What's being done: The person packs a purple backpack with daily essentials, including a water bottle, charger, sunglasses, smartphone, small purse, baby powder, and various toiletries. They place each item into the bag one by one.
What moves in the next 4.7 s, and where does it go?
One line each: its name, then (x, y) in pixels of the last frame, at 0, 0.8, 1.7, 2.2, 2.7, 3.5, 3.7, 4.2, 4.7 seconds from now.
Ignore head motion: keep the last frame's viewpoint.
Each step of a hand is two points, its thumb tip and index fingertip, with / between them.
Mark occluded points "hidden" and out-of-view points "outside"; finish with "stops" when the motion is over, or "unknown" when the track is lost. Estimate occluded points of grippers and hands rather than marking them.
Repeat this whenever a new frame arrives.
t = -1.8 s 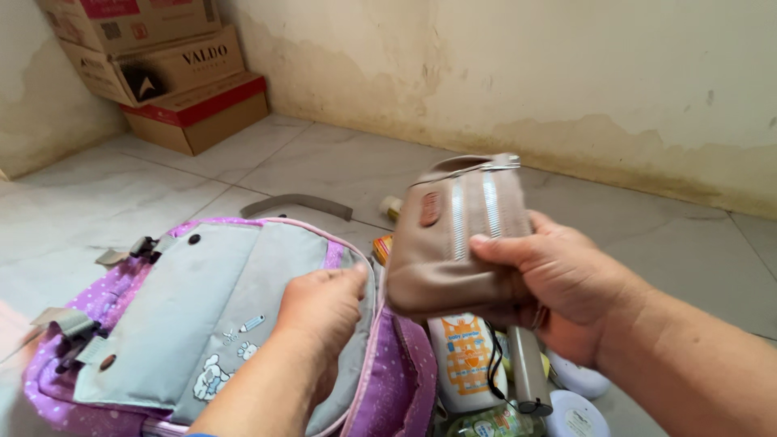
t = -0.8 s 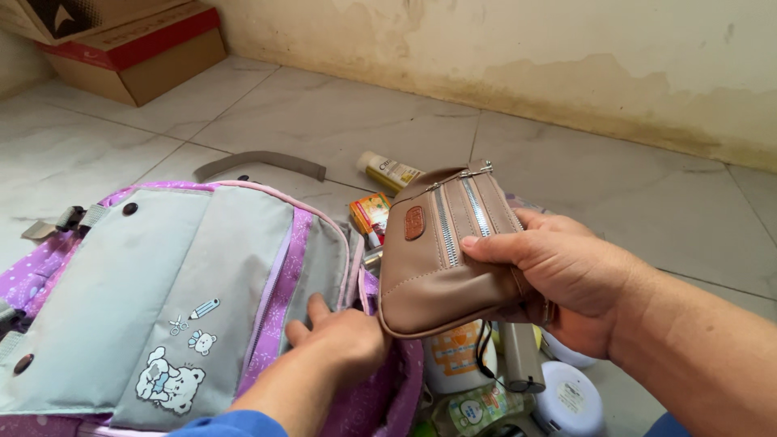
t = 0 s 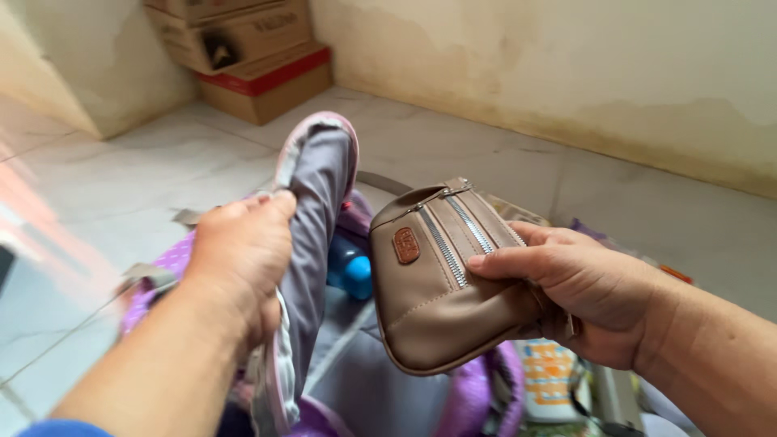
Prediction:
purple and gray backpack: (316, 316) (279, 299) (328, 305) (323, 318) (286, 295) stops
brown zippered purse: (449, 277) (319, 275) (330, 280) stops
white baby powder bottle with orange cap: (549, 374) (549, 374) (549, 374) (549, 374) (549, 374) (540, 308) (551, 262) (536, 195) (461, 251)
left hand: (296, 188)/(304, 199) (218, 143)/(266, 154) (312, 181)/(294, 190) (191, 310)/(186, 306) (381, 213)/(377, 203) (536, 269)/(536, 275) (546, 232)/(511, 243) (500, 243)/(506, 238) (357, 216)/(382, 233)
right hand: (476, 259)/(457, 246) (306, 267)/(301, 264) (420, 270)/(425, 241) (520, 264)/(522, 256) (554, 276)/(561, 273) (534, 285)/(528, 285) (556, 248)/(536, 240) (557, 144)/(535, 157) (549, 184)/(522, 218)

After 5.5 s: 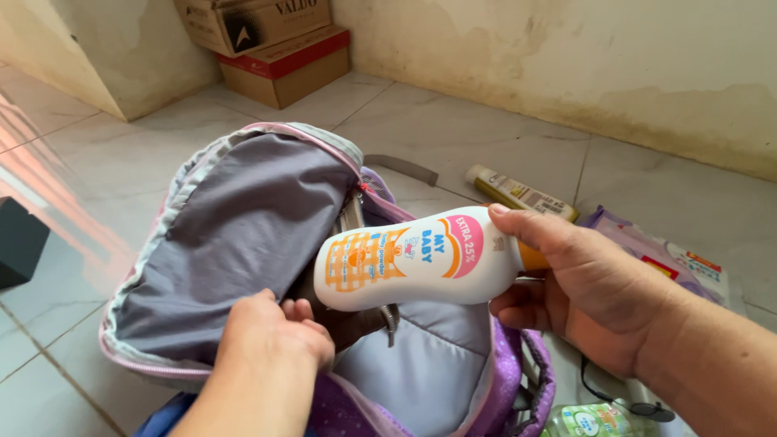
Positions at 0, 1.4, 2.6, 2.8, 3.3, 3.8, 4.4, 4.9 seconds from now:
purple and gray backpack: (316, 297) (348, 276) (285, 271) stops
white baby powder bottle with orange cap: (425, 257) hidden (273, 310) stops
yellow-green checkered bottle: (573, 258) (573, 258) (573, 258) (573, 258) (566, 262) (580, 257) (510, 227) (398, 257)
left hand: (263, 295)/(279, 305) (259, 212)/(283, 230) (544, 250)/(525, 265) (543, 276)/(517, 277) (530, 304)/(494, 278) (540, 295)/(514, 280) (494, 194)/(504, 214) (312, 178)/(329, 196)
right hand: (500, 211)/(474, 236) (277, 311)/(265, 340) (547, 265)/(536, 269) (537, 278)/(530, 268) (537, 306)/(534, 276) (541, 272)/(567, 290) (516, 270)/(515, 262) (441, 274)/(440, 282)

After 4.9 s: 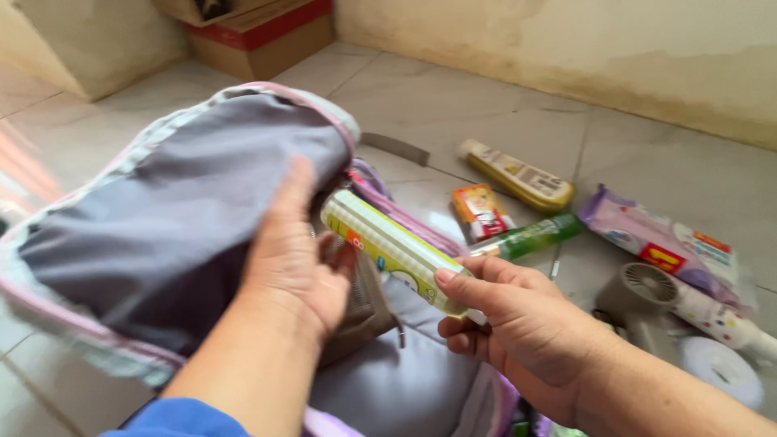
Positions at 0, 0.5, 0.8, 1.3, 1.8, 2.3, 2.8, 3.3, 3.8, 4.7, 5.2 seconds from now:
purple and gray backpack: (267, 279) (290, 274) (293, 262) (306, 265) (286, 265) stops
yellow-green checkered bottle: (395, 252) (305, 257) (287, 249) (274, 258) (261, 267) stops
green spray bottle with clear cap: (524, 239) (524, 239) (524, 239) (524, 239) (531, 231) (537, 223) (543, 230) (530, 227) (534, 273) (605, 312) (538, 278)
left hand: (296, 162)/(317, 182) (209, 209)/(226, 215) (222, 201)/(249, 216) (219, 187)/(271, 217) (427, 186)/(432, 191) (535, 254)/(494, 225) (517, 259)/(496, 233) (524, 152)/(499, 192) (490, 122)/(482, 175) (549, 106)/(545, 179) (419, 114)/(447, 174)
right hand: (443, 270)/(442, 278) (334, 255)/(340, 268) (303, 242)/(303, 237) (264, 256)/(258, 244) (491, 202)/(491, 189) (569, 226)/(569, 217) (578, 248)/(580, 240) (549, 278)/(554, 228) (572, 255)/(534, 262) (628, 240)/(547, 310) (595, 273)/(537, 311)

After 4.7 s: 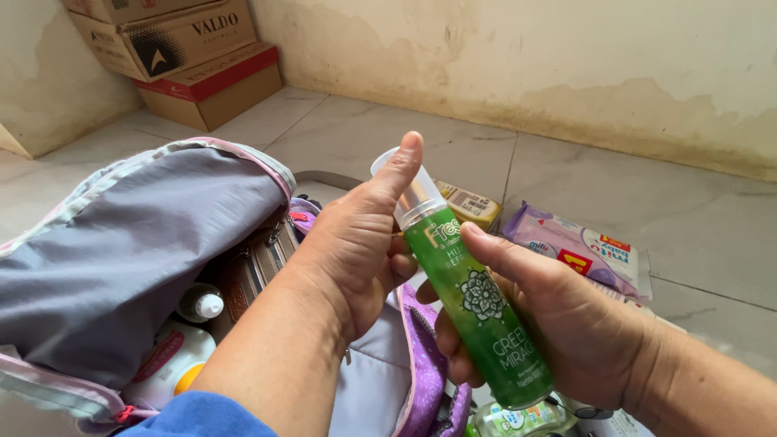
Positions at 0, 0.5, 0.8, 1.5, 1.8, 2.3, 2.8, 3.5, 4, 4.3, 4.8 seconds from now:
purple and gray backpack: (225, 310) (225, 310) (225, 310) (225, 310) (233, 297) (253, 294) (279, 289) (230, 292) stops
green spray bottle with clear cap: (467, 285) (423, 266) (409, 234) (376, 226) (317, 274) (259, 265) (226, 225) (225, 246) (224, 261) stops
gold Citra lotion bottle: (467, 206) (467, 206) (467, 206) (467, 206) (467, 206) (467, 206) (467, 206) (467, 206) (467, 206) (448, 184) (445, 187)
left hand: (408, 136)/(420, 189) (323, 146)/(354, 191) (320, 213)/(327, 229) (375, 256)/(377, 260) (164, 200)/(232, 242) (158, 224)/(179, 221) (150, 222)/(181, 223) (257, 193)/(269, 222) (423, 179)/(439, 197) (448, 172)/(466, 194) (455, 182)/(468, 205)
right hand: (472, 228)/(428, 289) (453, 255)/(424, 292) (482, 200)/(478, 213) (380, 234)/(368, 238) (330, 276)/(317, 288) (270, 274)/(261, 276) (237, 221)/(233, 219) (308, 206)/(306, 204) (443, 205)/(457, 193) (470, 225)/(471, 176) (473, 224)/(471, 195)

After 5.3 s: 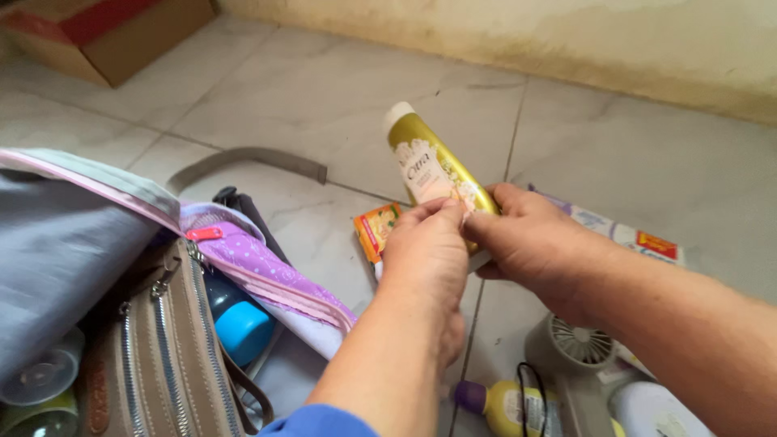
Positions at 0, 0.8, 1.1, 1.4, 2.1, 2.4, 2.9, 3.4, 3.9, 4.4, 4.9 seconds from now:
purple and gray backpack: (140, 316) (140, 316) (140, 316) (140, 316) (140, 316) (140, 316) (176, 348) (196, 335) (180, 335) (174, 338) (142, 352)
gold Citra lotion bottle: (437, 180) (400, 292) (425, 412) (430, 412) (364, 396) (327, 411) (256, 350) (161, 292) (68, 291) (67, 322) (67, 322)
left hand: (457, 191)/(458, 199) (340, 301)/(377, 266) (352, 415)/(403, 351) (268, 395)/(351, 378) (138, 369)/(190, 366) (104, 354)/(162, 357) outside/(97, 347) outside outside outside (217, 280)/(261, 286)
right hand: (453, 213)/(458, 215) (458, 297)/(395, 311) (453, 288)/(396, 299) (480, 235)/(435, 260) (568, 194)/(522, 251) (470, 305)/(455, 330) (381, 260)/(375, 281) (256, 215)/(261, 233) (133, 224)/(116, 243) (157, 250)/(138, 262) (344, 297)/(332, 269)

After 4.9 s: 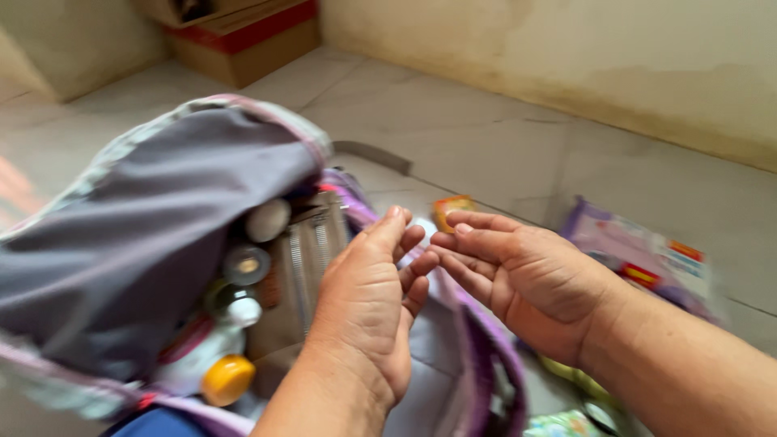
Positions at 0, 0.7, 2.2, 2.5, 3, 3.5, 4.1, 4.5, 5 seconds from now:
purple and gray backpack: (255, 291) (255, 291) (255, 291) (255, 291) (255, 291) (255, 291) (255, 291) (282, 304) (285, 311)
black roll-on deodorant: hidden hidden (658, 310) (673, 299) (662, 308) (620, 292) (397, 268) (320, 336) (317, 374)
left hand: (391, 203)/(410, 217) outside/(606, 434) (629, 335)/(602, 302) (679, 341)/(606, 292) (642, 284)/(628, 295) (584, 282)/(582, 266) (361, 277)/(363, 269) (221, 305)/(245, 309) (254, 313)/(275, 316)
right hand: (464, 232)/(448, 219) (651, 434)/(636, 408) (713, 294)/(663, 279) (744, 306)/(681, 238) (744, 313)/(671, 238) (703, 304)/(639, 229) (405, 344)/(401, 288) (345, 390)/(344, 334) outside/(340, 346)

